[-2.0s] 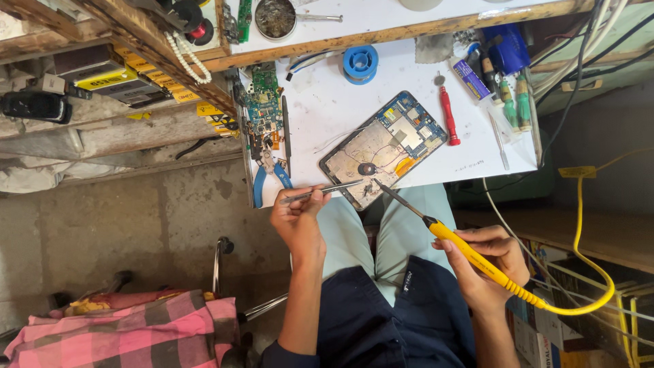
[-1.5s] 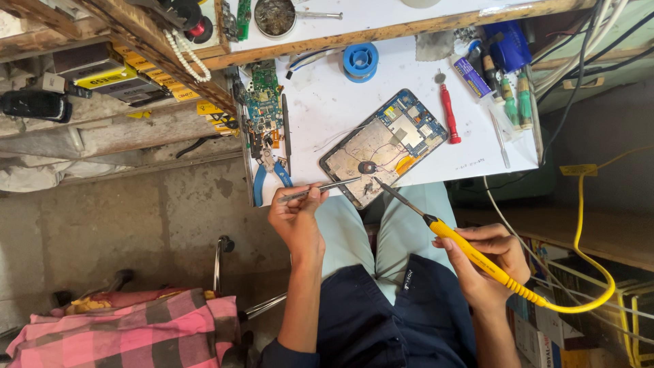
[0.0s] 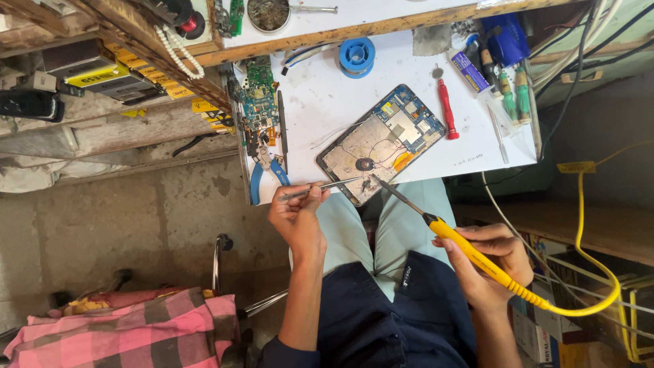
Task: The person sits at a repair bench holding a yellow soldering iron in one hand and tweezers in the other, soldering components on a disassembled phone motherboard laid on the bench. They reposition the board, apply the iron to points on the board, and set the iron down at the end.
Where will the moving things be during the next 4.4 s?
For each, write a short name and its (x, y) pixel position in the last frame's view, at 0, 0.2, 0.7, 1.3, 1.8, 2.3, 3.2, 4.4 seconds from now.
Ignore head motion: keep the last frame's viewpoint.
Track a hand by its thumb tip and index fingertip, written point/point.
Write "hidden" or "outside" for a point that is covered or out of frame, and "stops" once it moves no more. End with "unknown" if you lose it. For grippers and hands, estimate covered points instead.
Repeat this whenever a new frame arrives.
yellow soldering iron: (457, 241) (454, 241) (451, 240) (451, 239) (458, 244) (466, 235) (463, 235) (485, 215)
right hand: (450, 237)/(474, 243) (446, 237)/(470, 243) (444, 237)/(468, 242) (443, 236)/(467, 242) (451, 241)/(475, 247) (456, 231)/(482, 237) (455, 228)/(479, 235) (517, 218)/(505, 212)

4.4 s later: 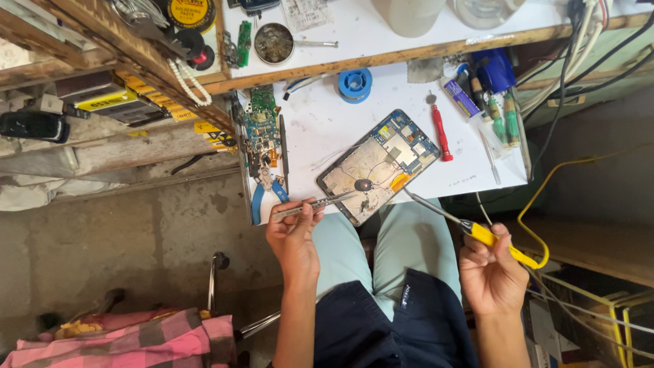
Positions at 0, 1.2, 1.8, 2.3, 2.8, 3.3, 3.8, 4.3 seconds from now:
yellow soldering iron: (480, 233) (522, 193) outside hidden hidden hidden hidden hidden
right hand: (511, 235)/(500, 230) (553, 213)/(558, 196) outside outside outside (652, 2)/(634, 3) (591, 49)/(587, 48) (572, 65)/(578, 58)

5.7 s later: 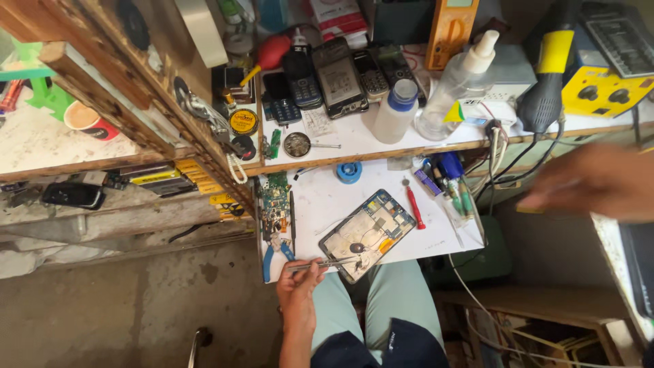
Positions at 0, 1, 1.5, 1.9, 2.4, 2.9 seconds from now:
metal tweezers: (323, 264) (323, 264) (320, 261) (341, 267) (360, 265) (425, 210)
disassembled phone with exposed motherboard: (367, 236) (359, 229) (355, 217) stops
left hand: (315, 258)/(308, 254) (316, 257)/(310, 253) (313, 254)/(308, 250) (345, 261)/(342, 258) (352, 278)/(352, 239) (277, 257)/(281, 262)
right hand: (508, 195)/(493, 179) (384, 251)/(366, 183) (374, 238)/(385, 188) (376, 267)/(371, 252) (357, 265)/(360, 264) (438, 215)/(440, 215)

